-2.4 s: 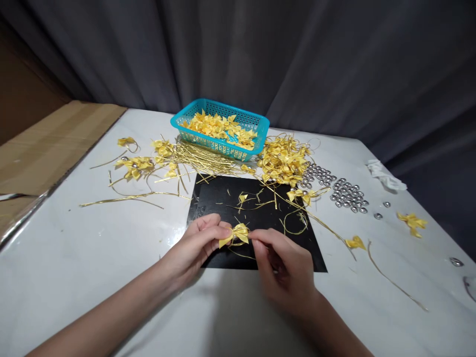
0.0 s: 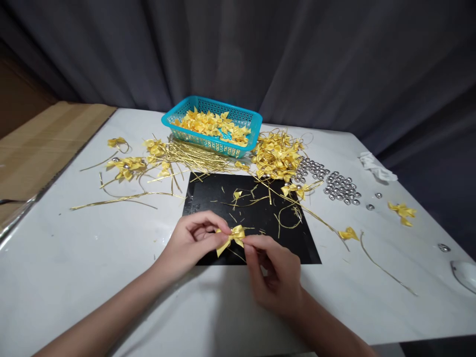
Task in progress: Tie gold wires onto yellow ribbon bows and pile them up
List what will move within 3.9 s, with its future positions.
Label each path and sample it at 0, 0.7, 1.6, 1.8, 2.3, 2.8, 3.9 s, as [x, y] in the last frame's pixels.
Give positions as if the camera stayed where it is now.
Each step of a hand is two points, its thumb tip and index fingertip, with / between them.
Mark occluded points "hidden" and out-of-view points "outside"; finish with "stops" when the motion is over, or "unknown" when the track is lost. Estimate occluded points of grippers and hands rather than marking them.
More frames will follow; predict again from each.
long thin gold thread: [237, 254] [237, 254] [237, 253] [236, 253] [235, 251] [236, 249] [235, 229]
left hand: [231, 236]/[226, 236] [232, 238]/[230, 236] [231, 245]/[226, 237] [232, 245]/[229, 240] [230, 238]/[214, 223] [233, 236]/[212, 227] [237, 245]/[215, 230]
right hand: [249, 249]/[239, 246] [248, 249]/[238, 246] [246, 251]/[239, 251] [243, 249]/[236, 246] [242, 244]/[234, 245] [241, 244]/[235, 243] [238, 227]/[238, 233]

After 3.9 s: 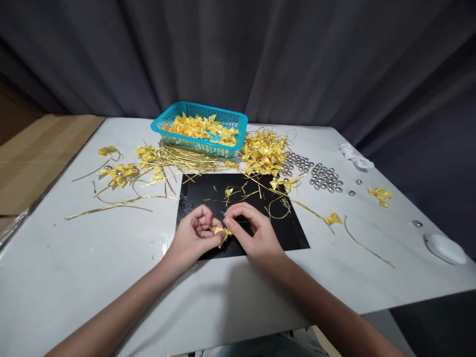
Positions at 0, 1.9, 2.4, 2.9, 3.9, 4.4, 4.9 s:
yellow ribbon bow: [222, 233] [225, 230] [226, 231] [229, 226] stops
long thin gold thread: [226, 221] hidden hidden [260, 243] [234, 231] stops
left hand: [229, 235]/[208, 224] [225, 235]/[206, 225] [226, 234]/[206, 225] [226, 229]/[225, 226] [226, 228]/[219, 227] stops

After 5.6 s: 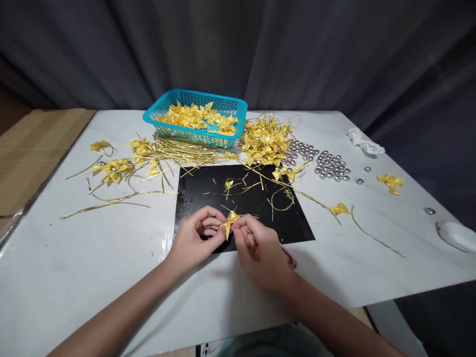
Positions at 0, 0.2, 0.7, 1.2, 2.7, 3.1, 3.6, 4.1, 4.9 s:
long thin gold thread: [234, 229] [233, 229] [234, 228] [234, 228] [234, 234] [224, 220] [223, 212] [221, 213] [227, 223]
left hand: [227, 231]/[223, 225] [224, 228]/[223, 225] [222, 225]/[223, 224] [222, 226]/[225, 225] [222, 231]/[228, 236] [222, 240]/[231, 242] [221, 234]/[228, 235] [223, 236]/[226, 236] [223, 234]/[230, 226]
right hand: [238, 230]/[235, 237] [237, 231]/[235, 237] [238, 233]/[236, 238] [238, 231]/[236, 236] [237, 238]/[231, 239] [236, 241]/[232, 242] [234, 235]/[229, 238] [232, 238]/[229, 237] [233, 217]/[230, 223]

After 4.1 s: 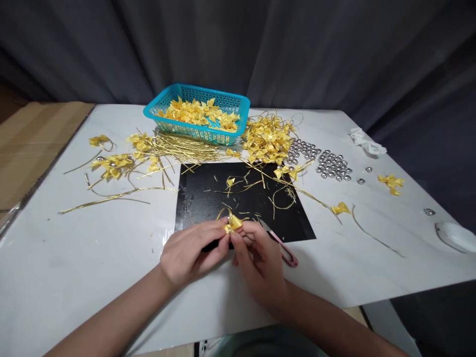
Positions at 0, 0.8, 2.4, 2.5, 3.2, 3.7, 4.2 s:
yellow ribbon bow: [233, 224] [237, 218] [233, 216] [233, 217] [229, 217] [224, 213] [227, 210]
long thin gold thread: [223, 210] [229, 220] hidden [289, 219] [281, 197] [250, 210] [230, 229]
left hand: [225, 234]/[228, 234] [225, 232]/[232, 224] [227, 227]/[229, 227] [226, 226]/[229, 226] [222, 217]/[224, 220] [223, 210]/[222, 213] [229, 212]/[228, 218]
right hand: [234, 235]/[231, 235] [235, 214]/[232, 221] unknown

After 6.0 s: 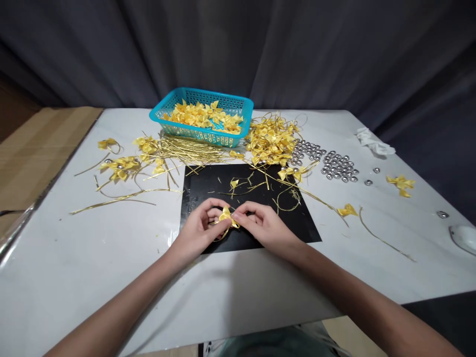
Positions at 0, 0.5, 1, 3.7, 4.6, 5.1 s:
yellow ribbon bow: [228, 216] [222, 214] [232, 219] [230, 233] [220, 230] [219, 225]
long thin gold thread: [224, 234] [262, 211] [237, 204] [250, 222] [276, 244] [264, 245]
left hand: [235, 219]/[229, 211] [220, 213]/[219, 214] [230, 217]/[230, 215] [236, 219]/[237, 217] [231, 227]/[239, 221] [229, 224]/[237, 223]
right hand: [231, 215]/[233, 220] [282, 184]/[275, 185] [228, 219]/[232, 228] [270, 234]/[262, 246] [309, 203]/[303, 206] unknown

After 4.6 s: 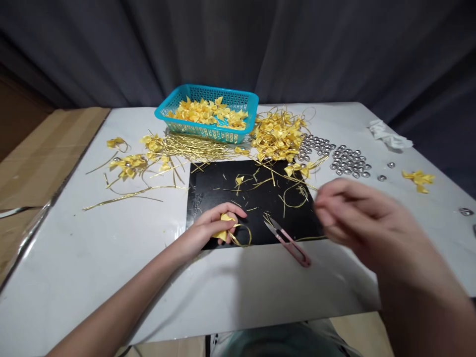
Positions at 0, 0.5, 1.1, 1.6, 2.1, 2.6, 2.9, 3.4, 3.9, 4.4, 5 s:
yellow ribbon bow: [226, 226] [225, 222] [229, 228] [233, 227] [244, 211] [243, 211] [243, 214] [245, 215] [244, 215] [244, 216] [243, 227]
long thin gold thread: [283, 241] [271, 242] [258, 243] [242, 239] [250, 233] [248, 234] [246, 236] [245, 229] [241, 229] [243, 231] [245, 239]
left hand: [237, 223]/[245, 217] [234, 220]/[243, 220] [246, 241]/[250, 215] [246, 241]/[249, 210] [243, 221]/[234, 207] [244, 219]/[245, 211] [246, 224]/[242, 217] [245, 224]/[241, 221] [239, 217]/[239, 220] [242, 219]/[241, 223] [243, 224]/[240, 230]

